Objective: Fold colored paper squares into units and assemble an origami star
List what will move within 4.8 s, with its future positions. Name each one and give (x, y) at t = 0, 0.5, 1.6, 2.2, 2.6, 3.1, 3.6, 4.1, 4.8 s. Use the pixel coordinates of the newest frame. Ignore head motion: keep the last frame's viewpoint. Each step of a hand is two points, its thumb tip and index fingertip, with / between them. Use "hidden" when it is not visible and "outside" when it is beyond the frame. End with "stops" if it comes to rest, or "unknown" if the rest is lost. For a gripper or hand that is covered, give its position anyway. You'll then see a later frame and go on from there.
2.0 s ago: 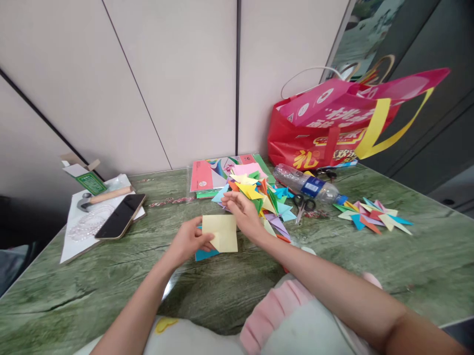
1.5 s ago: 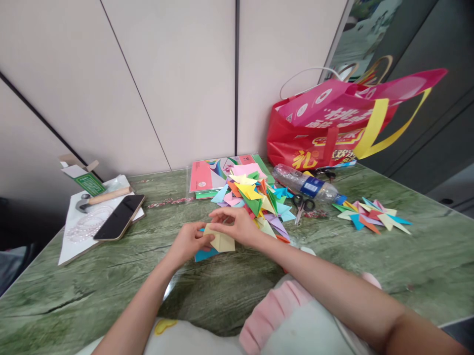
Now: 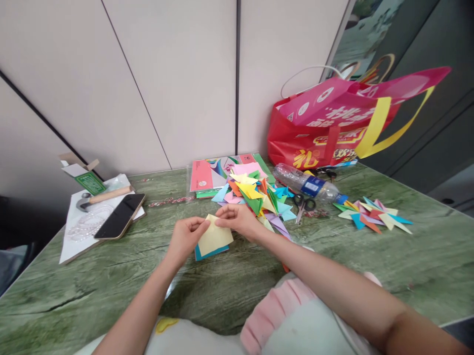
pale yellow paper square: (214, 236) (215, 235) (216, 238) (216, 240) (218, 241) (217, 242) (218, 244) (218, 247) (196, 229)
left hand: (214, 222)/(214, 225) (215, 224)/(216, 224) (219, 232)/(214, 226) (217, 234)/(213, 226) (218, 237)/(216, 226) (218, 234)/(213, 226) (213, 222)/(208, 237) (212, 223)/(208, 238) (188, 210)/(187, 222)
right hand: (215, 224)/(218, 217) (215, 228)/(218, 218) (214, 230)/(215, 224) (213, 225)/(213, 225) (212, 223)/(215, 226) (214, 224)/(215, 226) (214, 226)/(215, 229) (217, 227)/(216, 230) (219, 216)/(219, 218)

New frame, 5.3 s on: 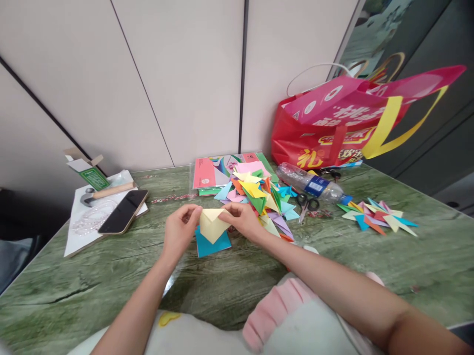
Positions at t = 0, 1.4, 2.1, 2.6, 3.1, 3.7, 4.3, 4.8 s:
pale yellow paper square: (213, 225) (216, 206) stops
left hand: (202, 210)/(203, 212) (214, 220)/(212, 214) (211, 215)/(209, 210) (209, 214)/(208, 208) (210, 213)/(207, 205) (213, 219)/(210, 214) (213, 217)/(211, 212) (215, 220)/(213, 214)

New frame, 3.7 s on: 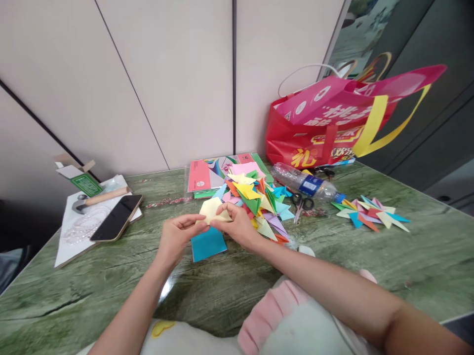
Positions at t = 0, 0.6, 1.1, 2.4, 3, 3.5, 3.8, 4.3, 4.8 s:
pale yellow paper square: (213, 210) (211, 208) (212, 208) (208, 207) (216, 231) (215, 227) (214, 230) (215, 232) (217, 237)
left hand: (207, 223)/(205, 217) (207, 221)/(205, 216) (210, 224)/(207, 218) (202, 218)/(199, 212) (213, 234)/(206, 207) (206, 223)/(204, 217) (208, 223)/(208, 222) (206, 222)/(207, 219) (207, 224)/(209, 222)
right hand: (213, 222)/(219, 215) (214, 219)/(217, 215) (212, 224)/(216, 218) (223, 215)/(223, 203) (215, 217)/(212, 208) (216, 217)/(213, 212) (214, 220)/(211, 217) (213, 222)/(209, 220) (210, 226)/(211, 224)

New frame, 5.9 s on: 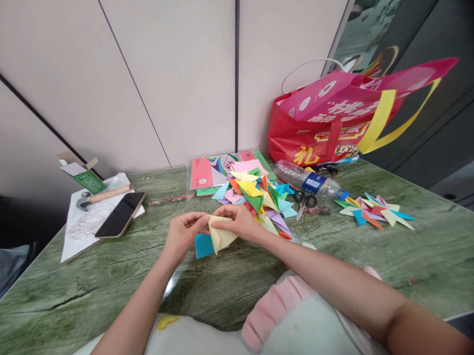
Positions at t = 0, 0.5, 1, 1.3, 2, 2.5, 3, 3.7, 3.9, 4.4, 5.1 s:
pale yellow paper square: (221, 234) (216, 230) (216, 231) (212, 232) (214, 234) stops
left hand: (212, 220)/(212, 218) (210, 218)/(211, 218) (209, 216)/(209, 216) (205, 214)/(204, 216) (208, 216)/(205, 214) (214, 222)/(211, 217) (213, 221)/(215, 218) (216, 223)/(216, 216) (218, 226)/(217, 225) stops
right hand: (212, 226)/(213, 220) (216, 219)/(214, 217) (217, 220)/(208, 215) (214, 224)/(202, 217) (217, 211)/(212, 217) (216, 222)/(214, 216) (215, 223)/(215, 217) (216, 226)/(224, 216) (216, 223)/(221, 216) (216, 222)/(218, 212) (215, 224)/(211, 216)

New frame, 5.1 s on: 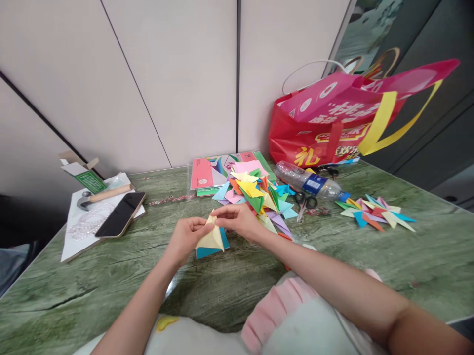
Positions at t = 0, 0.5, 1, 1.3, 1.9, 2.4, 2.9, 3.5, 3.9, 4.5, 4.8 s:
pale yellow paper square: (213, 237) (212, 236) (211, 236) (211, 235) (214, 234) (215, 236) (214, 234) (218, 247) (188, 221) (214, 238) (207, 232)
left hand: (218, 226)/(216, 227) (217, 224)/(219, 226) (216, 224)/(216, 230) (216, 224)/(215, 231) (219, 228)/(217, 232) (221, 229)/(219, 237) (218, 228)/(216, 232) (216, 222)/(214, 227) (182, 205)/(181, 208) (210, 217)/(206, 222) (199, 212)/(197, 216)
right hand: (215, 224)/(211, 216) (215, 224)/(212, 216) (214, 227)/(212, 218) (215, 232)/(211, 218) (217, 216)/(217, 212) (216, 215)/(217, 215) (215, 217)/(216, 218) (215, 228)/(217, 230) stops

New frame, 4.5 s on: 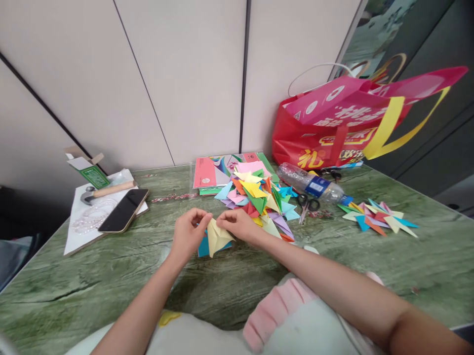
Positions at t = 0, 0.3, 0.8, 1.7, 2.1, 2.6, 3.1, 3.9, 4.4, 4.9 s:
pale yellow paper square: (217, 237) (210, 231) (205, 223) (210, 228) (210, 229) (213, 232) (217, 234) (214, 236) (214, 238) (216, 226)
left hand: (213, 215)/(209, 221) (203, 210)/(200, 214) (196, 206)/(195, 210) (212, 214)/(209, 211) (211, 216)/(208, 215) (213, 217)/(209, 218) (216, 222)/(211, 223) (216, 218)/(210, 224) (213, 215)/(208, 223) (219, 223)/(211, 223)
right hand: (217, 224)/(217, 229) (219, 224)/(218, 228) (219, 223)/(220, 225) (213, 225)/(218, 228) (213, 225)/(218, 227) (214, 223)/(216, 223) (215, 223)/(215, 224) (214, 225)/(215, 227) (213, 227)/(218, 230) (217, 216)/(219, 217)

